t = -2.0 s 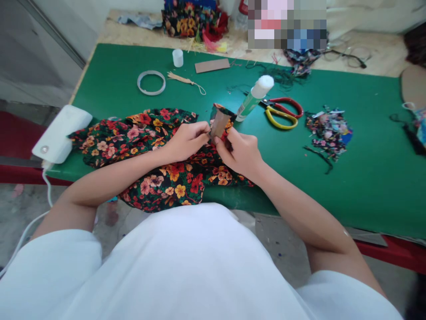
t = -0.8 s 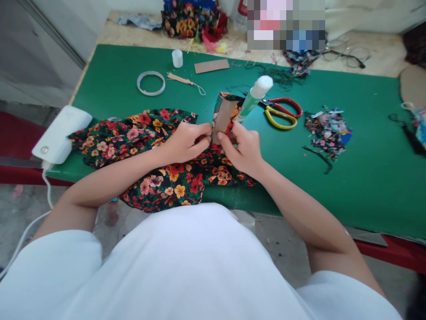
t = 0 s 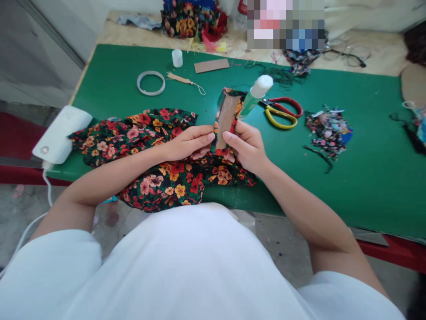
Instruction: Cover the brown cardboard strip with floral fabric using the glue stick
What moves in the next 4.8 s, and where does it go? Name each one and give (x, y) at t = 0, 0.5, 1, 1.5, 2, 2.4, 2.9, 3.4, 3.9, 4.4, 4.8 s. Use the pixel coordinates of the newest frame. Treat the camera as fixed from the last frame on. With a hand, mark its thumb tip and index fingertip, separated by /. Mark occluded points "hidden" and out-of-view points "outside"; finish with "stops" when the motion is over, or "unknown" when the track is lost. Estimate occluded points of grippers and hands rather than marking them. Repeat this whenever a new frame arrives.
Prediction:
cardboard strip wrapped in floral fabric: (228, 120) (225, 120) (229, 119) (225, 126) (225, 131) (227, 131) (223, 138) (221, 140) (220, 141) (215, 144) (214, 141)
left hand: (223, 135)/(214, 144) (225, 137)/(213, 144) (224, 128)/(219, 142) (224, 136)/(205, 145) (224, 140)/(205, 149) (220, 135)/(214, 146) (223, 140)/(205, 148) (222, 137)/(203, 148) (222, 132)/(204, 146) (224, 141)/(203, 147) (222, 135)/(201, 145)
right hand: (221, 131)/(214, 130) (215, 134)/(214, 134) (221, 130)/(216, 129) (216, 138)/(215, 139) (225, 132)/(226, 147) (228, 131)/(232, 144) (223, 136)/(227, 150) (222, 136)/(225, 151) (218, 137)/(226, 153) (215, 143)/(225, 156) (212, 141)/(220, 152)

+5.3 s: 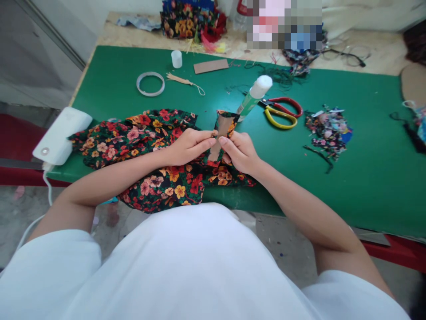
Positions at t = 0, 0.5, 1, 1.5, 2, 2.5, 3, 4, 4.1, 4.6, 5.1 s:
cardboard strip wrapped in floral fabric: (220, 137) (218, 138) (218, 140) (219, 138) (221, 133) (225, 130) (220, 133) (219, 135) (219, 135) stops
left hand: (223, 139)/(203, 150) (223, 136)/(203, 150) (221, 140)/(203, 147) (221, 138)/(201, 147) (223, 135)/(211, 147) (227, 143)/(209, 153) (222, 132)/(212, 146) (223, 133)/(210, 147) (223, 133)/(209, 148) (224, 137)/(209, 151) (224, 138)/(210, 153)
right hand: (219, 137)/(218, 147) (217, 137)/(219, 149) (218, 138)/(217, 150) (217, 138)/(220, 151) (222, 133)/(222, 145) (225, 129)/(224, 141) (220, 131)/(225, 145) (218, 133)/(224, 146) (218, 133)/(222, 147) (216, 135)/(219, 148) (216, 136)/(219, 149)

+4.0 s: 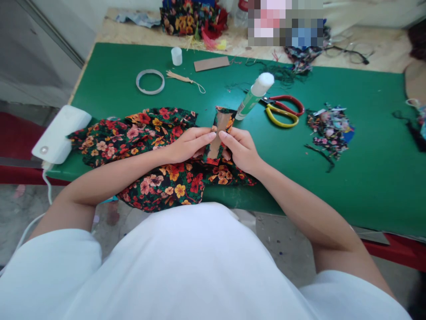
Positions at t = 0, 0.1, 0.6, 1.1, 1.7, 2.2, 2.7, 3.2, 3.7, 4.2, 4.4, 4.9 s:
left hand: (223, 132)/(210, 146) (223, 132)/(209, 147) (224, 136)/(209, 150) (225, 137)/(210, 152) (224, 137)/(211, 153) stops
right hand: (219, 131)/(225, 145) (219, 132)/(223, 146) (216, 134)/(220, 147) (216, 135)/(219, 148) (217, 136)/(219, 149) (215, 135)/(219, 149) (214, 135)/(219, 149) (214, 135)/(220, 149) (212, 135)/(218, 149) stops

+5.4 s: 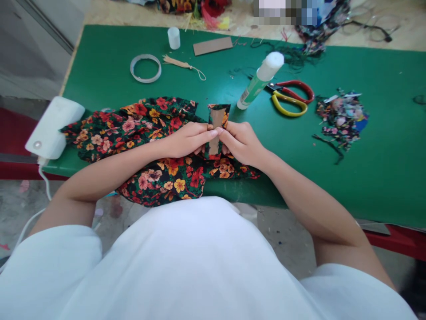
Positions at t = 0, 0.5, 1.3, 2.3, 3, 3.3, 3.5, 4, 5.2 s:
cardboard strip wrapped in floral fabric: (216, 131) (217, 131) (220, 126) (232, 112) (212, 144) (212, 142) stops
left hand: (227, 130)/(212, 149) (228, 129)/(214, 149) (225, 124)/(210, 146) (233, 140)/(204, 149) (220, 109)/(198, 128) (216, 108)/(201, 127) (220, 116)/(208, 129) (222, 118)/(210, 129) (223, 115)/(210, 133)
right hand: (210, 128)/(220, 142) (211, 129)/(218, 143) (220, 121)/(220, 138) (236, 106)/(234, 128) (207, 139)/(224, 154) (207, 140)/(221, 155) (209, 137)/(221, 153) (207, 136)/(218, 151) (205, 140)/(218, 153)

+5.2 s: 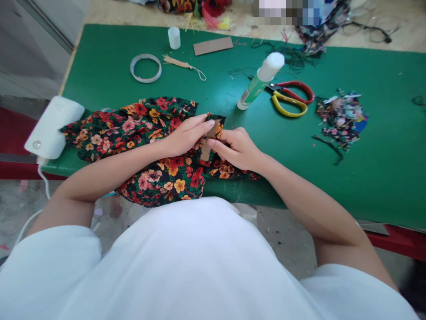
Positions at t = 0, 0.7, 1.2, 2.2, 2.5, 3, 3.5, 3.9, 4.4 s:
left hand: (223, 115)/(210, 133) (224, 121)/(207, 136) (219, 116)/(210, 134) (219, 118)/(206, 137) (220, 119)/(206, 136) (220, 120)/(205, 137) (221, 121)/(204, 138) stops

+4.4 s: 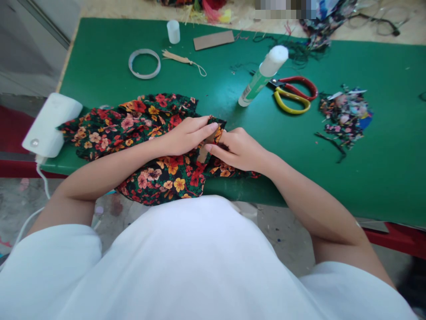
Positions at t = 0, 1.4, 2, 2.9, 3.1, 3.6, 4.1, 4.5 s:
cardboard strip wrapped in floral fabric: (209, 141) (212, 134) (204, 129) (206, 111) (206, 112) (200, 106) (204, 86) (208, 93)
green and white glue stick: (262, 77) (262, 77) (263, 75) (238, 108) (237, 113) (236, 110) (242, 102) (238, 105)
left hand: (224, 121)/(203, 136) (222, 109)/(207, 122) (219, 102)/(223, 119) (206, 99)/(223, 88) (209, 102)/(228, 88) (213, 109)/(228, 77) (205, 99)/(222, 56) (206, 100)/(226, 68)
right hand: (204, 145)/(217, 152) (205, 136)/(219, 149) (237, 84)/(255, 81) (229, 114)/(233, 102) (229, 116)/(232, 105) (226, 117)/(231, 102) stops

